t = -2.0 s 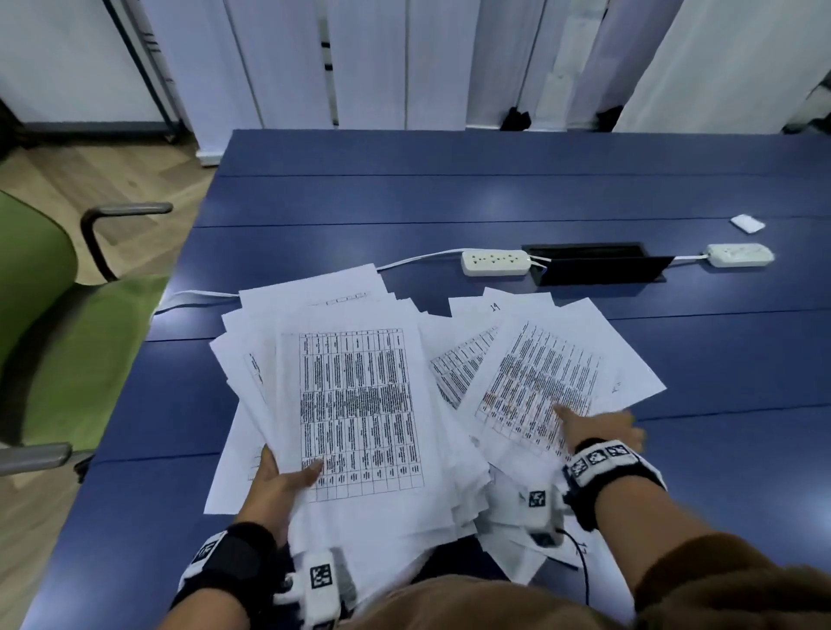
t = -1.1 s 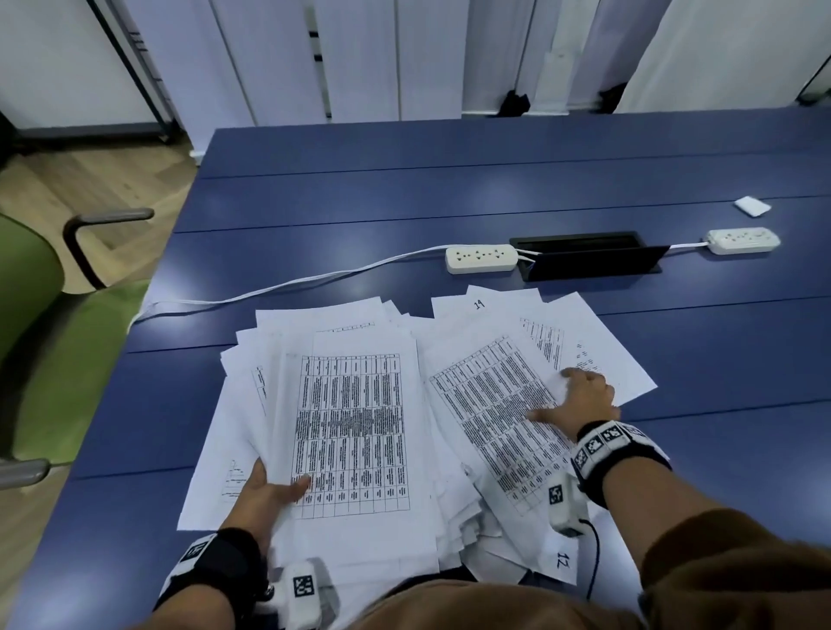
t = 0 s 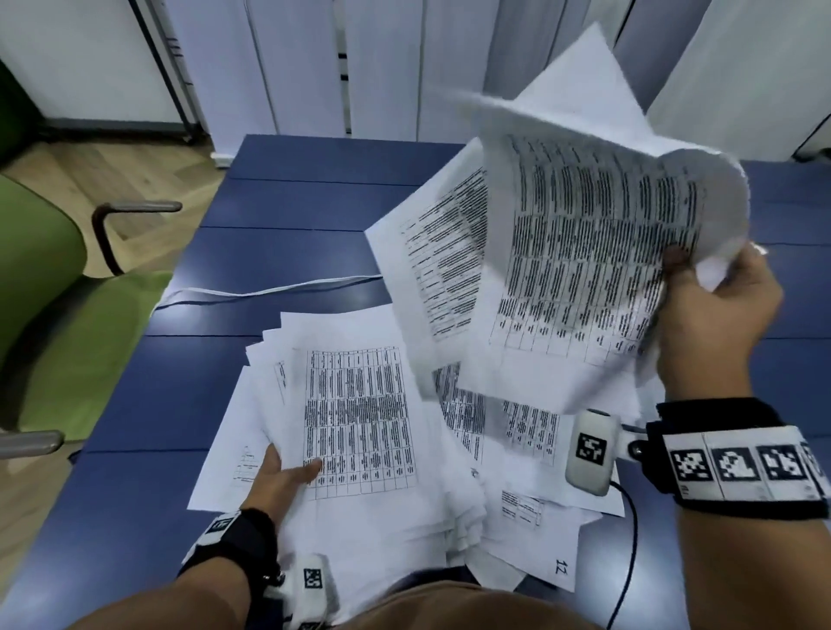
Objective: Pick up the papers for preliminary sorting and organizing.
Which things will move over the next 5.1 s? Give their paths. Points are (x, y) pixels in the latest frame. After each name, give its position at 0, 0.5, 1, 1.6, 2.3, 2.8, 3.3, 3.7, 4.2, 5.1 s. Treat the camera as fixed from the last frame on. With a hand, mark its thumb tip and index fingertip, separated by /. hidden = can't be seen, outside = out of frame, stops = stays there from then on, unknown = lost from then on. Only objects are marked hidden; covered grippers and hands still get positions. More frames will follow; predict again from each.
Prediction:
thick stack of printed papers: (357, 429) (344, 498) (356, 443) (361, 427) (364, 430) (360, 432) (362, 430) (364, 432) (325, 440) (359, 441)
small bunch of printed sheets: (571, 247) (390, 400) (393, 428) hidden hidden hidden hidden hidden hidden hidden
small bunch of printed sheets: hidden (529, 375) (529, 375) (529, 375) (522, 394) (564, 386) (544, 387) (566, 335) (407, 389) hidden
small bunch of printed sheets: hidden hidden hidden hidden hidden hidden hidden hidden (550, 376) (518, 387)
left hand: (326, 456)/(289, 434) (336, 461)/(306, 424) (315, 441)/(287, 425) (321, 476)/(302, 434) (319, 476)/(303, 436) (320, 475)/(305, 437) (320, 475)/(306, 435) (322, 474)/(308, 434) (317, 463)/(309, 432) (325, 475)/(305, 434)
right hand: (674, 247)/(694, 241) (442, 348)/(431, 335) (454, 426)/(453, 410) (466, 407)/(490, 409) (519, 415)/(577, 423) (584, 410)/(605, 425) (570, 415)/(601, 415) (595, 356)/(604, 347) (457, 370)/(460, 359) (551, 409)/(589, 425)

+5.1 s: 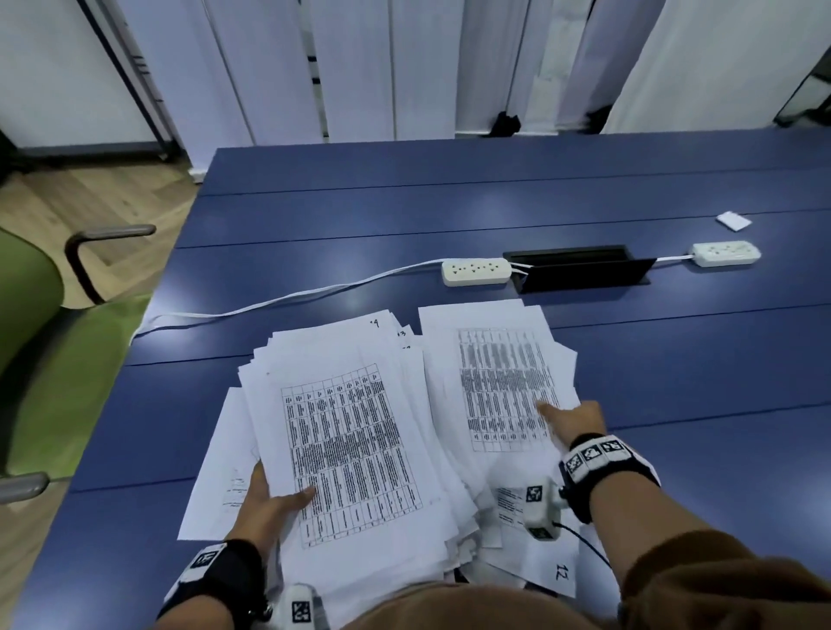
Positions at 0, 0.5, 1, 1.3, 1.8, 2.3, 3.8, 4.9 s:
thick stack of printed papers: (348, 455) (348, 455) (343, 491) (340, 451) (275, 455) (298, 465) (301, 479) (336, 490)
small bunch of printed sheets: (504, 386) (541, 294) (384, 318) (331, 444) hidden hidden hidden hidden
small bunch of printed sheets: hidden hidden hidden hidden (405, 420) (417, 400) hidden hidden
small bunch of printed sheets: hidden hidden hidden hidden hidden hidden (439, 425) (530, 295)
left hand: (315, 494)/(292, 453) (314, 493)/(294, 451) (299, 458)/(278, 446) (304, 459)/(275, 442) (241, 496)/(221, 454) (272, 502)/(235, 458) (288, 515)/(217, 449) (326, 533)/(234, 457)
right hand: (542, 404)/(581, 416) (576, 329)/(582, 325) (441, 342)/(455, 321) (398, 449)/(419, 411) (478, 410)/(509, 416) (421, 438)/(456, 409) (429, 427)/(448, 389) (575, 281)/(582, 273)

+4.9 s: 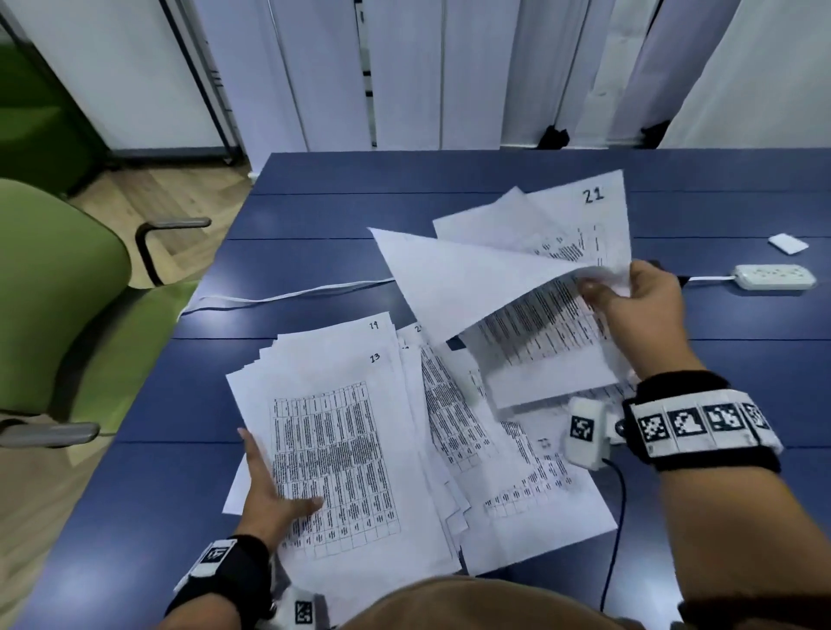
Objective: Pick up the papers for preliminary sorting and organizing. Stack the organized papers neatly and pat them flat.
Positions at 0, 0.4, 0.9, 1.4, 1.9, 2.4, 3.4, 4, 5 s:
thick stack of printed papers: (338, 468) (316, 471) (324, 435) (329, 429) (323, 430) (317, 450) (262, 398) (344, 421) (419, 430)
small bunch of printed sheets: (532, 296) (388, 379) (310, 401) hidden hidden hidden hidden hidden hidden
small bunch of printed sheets: (461, 422) (456, 415) (452, 409) (470, 418) (496, 380) (333, 387) hidden hidden hidden
small bunch of printed sheets: hidden hidden hidden hidden (441, 480) (429, 471) (406, 454) (451, 441) hidden
left hand: (325, 506)/(250, 424) (301, 438)/(324, 456) (288, 466)/(287, 453) (293, 466)/(253, 414) (279, 454)/(281, 431) (264, 403)/(274, 409) (239, 436)/(235, 423) (315, 451)/(293, 423) (385, 464)/(362, 425)
right hand: (578, 285)/(584, 277) (436, 373)/(440, 349) (454, 417)/(491, 391) (529, 423)/(553, 416) (564, 391)/(564, 389) (396, 377)/(407, 377) (443, 405)/(454, 400) (455, 425)/(459, 449) (489, 380)/(488, 409)

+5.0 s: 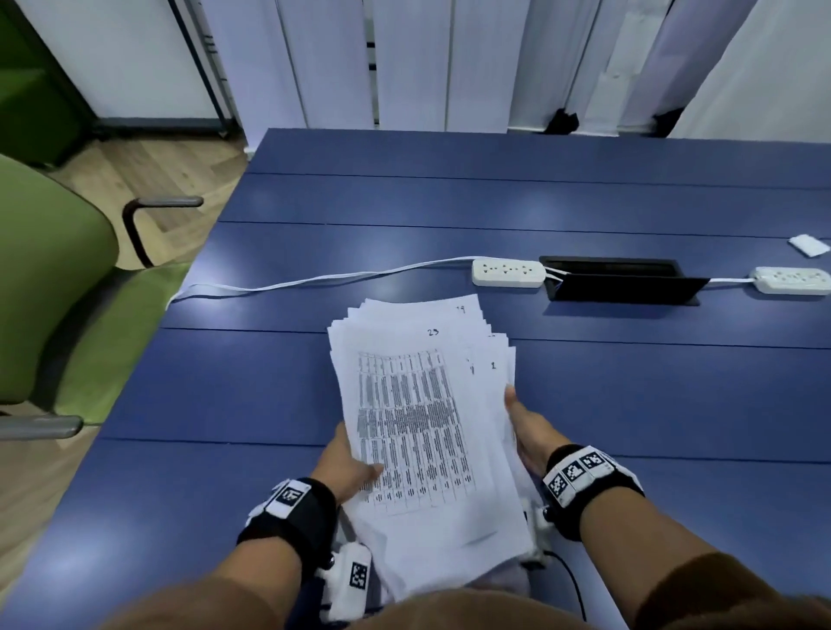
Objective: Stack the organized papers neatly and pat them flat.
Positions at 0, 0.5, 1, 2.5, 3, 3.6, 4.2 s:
thick stack of printed papers: (422, 435) (428, 390) (399, 277) (411, 318) (420, 346) (409, 337) (407, 341)
left hand: (385, 470)/(361, 427) (386, 426)/(356, 400) (347, 332)/(328, 295) (354, 349)/(344, 305) (371, 365)/(364, 331) (354, 363)/(351, 310) (327, 350)/(333, 294)
right hand: (498, 385)/(494, 413) (490, 408)/(489, 385) (464, 345)/(482, 320) (464, 358)/(492, 312) (456, 388)/(479, 337) (452, 380)/(473, 336) (483, 365)/(505, 314)

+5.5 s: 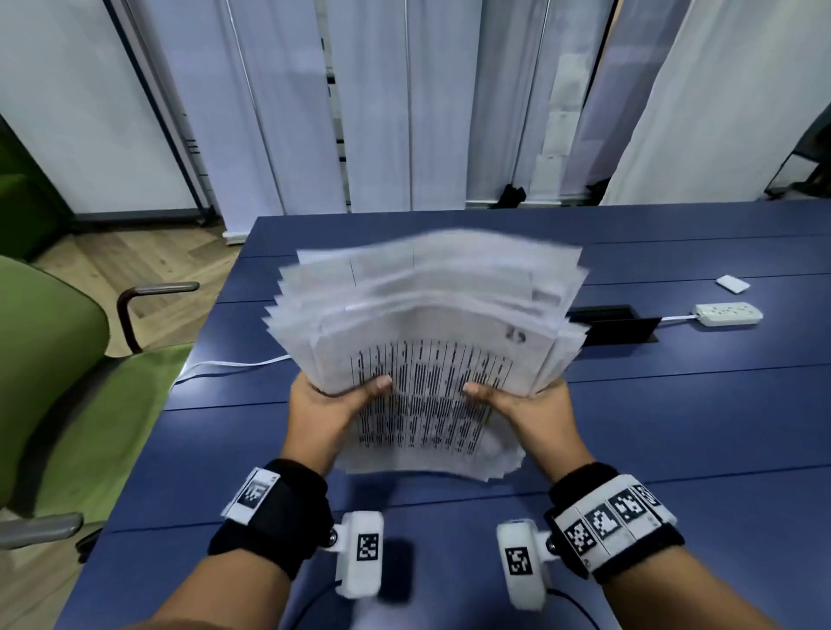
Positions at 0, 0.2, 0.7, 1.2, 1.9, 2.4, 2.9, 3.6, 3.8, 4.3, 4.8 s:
thick stack of printed papers: (426, 357) (424, 397) (422, 372) (428, 364) (417, 376) (431, 402) (418, 403) (423, 397) (429, 414) (423, 400) (420, 361)
left hand: (385, 385)/(365, 353) (388, 418)/(368, 388) (380, 396)/(363, 360) (391, 397)/(377, 357) (378, 399)/(368, 365) (398, 417)/(385, 375) (377, 396)/(360, 350) (374, 396)/(352, 351) (392, 424)/(377, 378) (383, 392)/(365, 353) (375, 367)/(360, 333)
right hand: (474, 391)/(488, 361) (472, 431)/(482, 398) (469, 399)/(484, 361) (470, 387)/(486, 349) (464, 395)/(476, 361) (469, 419)/(480, 377) (486, 421)/(492, 368) (475, 399)/(481, 357) (469, 422)/(477, 381) (474, 394)/(484, 363) (466, 370)/(480, 336)

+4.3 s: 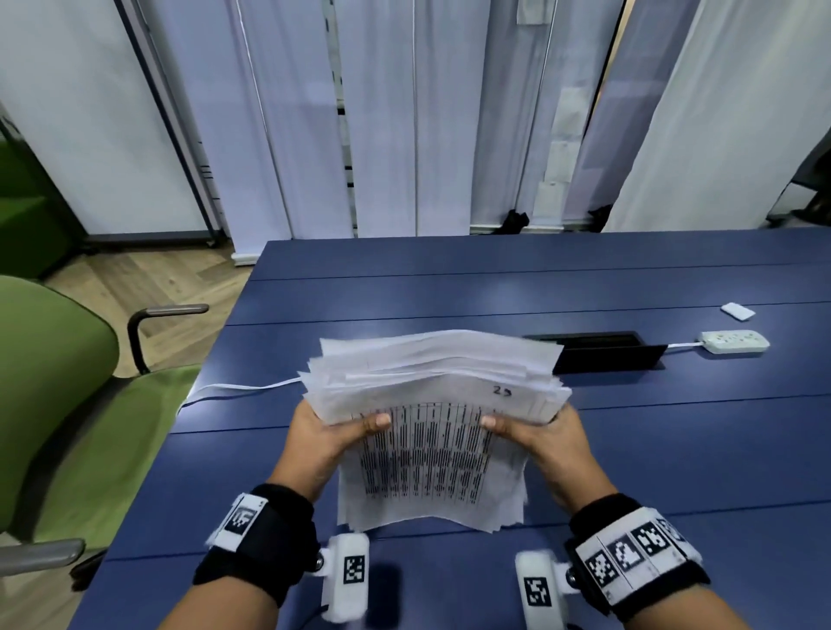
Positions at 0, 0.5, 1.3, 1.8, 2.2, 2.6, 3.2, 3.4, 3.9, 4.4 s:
thick stack of printed papers: (432, 429) (430, 390) (437, 429) (440, 434) (441, 441) (444, 430) (445, 441) (444, 400) (433, 430) (389, 369)
left hand: (393, 421)/(375, 381) (386, 395)/(371, 361) (398, 439)/(371, 382) (409, 438)/(373, 380) (398, 422)/(353, 380) (414, 430)/(368, 379) (416, 443)/(397, 401) (403, 385)/(385, 358) (388, 407)/(384, 390) (320, 372)/(326, 361)
right hand: (484, 424)/(493, 392) (476, 400)/(489, 366) (481, 430)/(538, 380) (485, 430)/(516, 392) (501, 427)/(515, 401) (488, 435)/(501, 399) (472, 449)/(493, 415) (476, 400)/(489, 383) (466, 453)/(476, 426) (529, 425)/(521, 403)

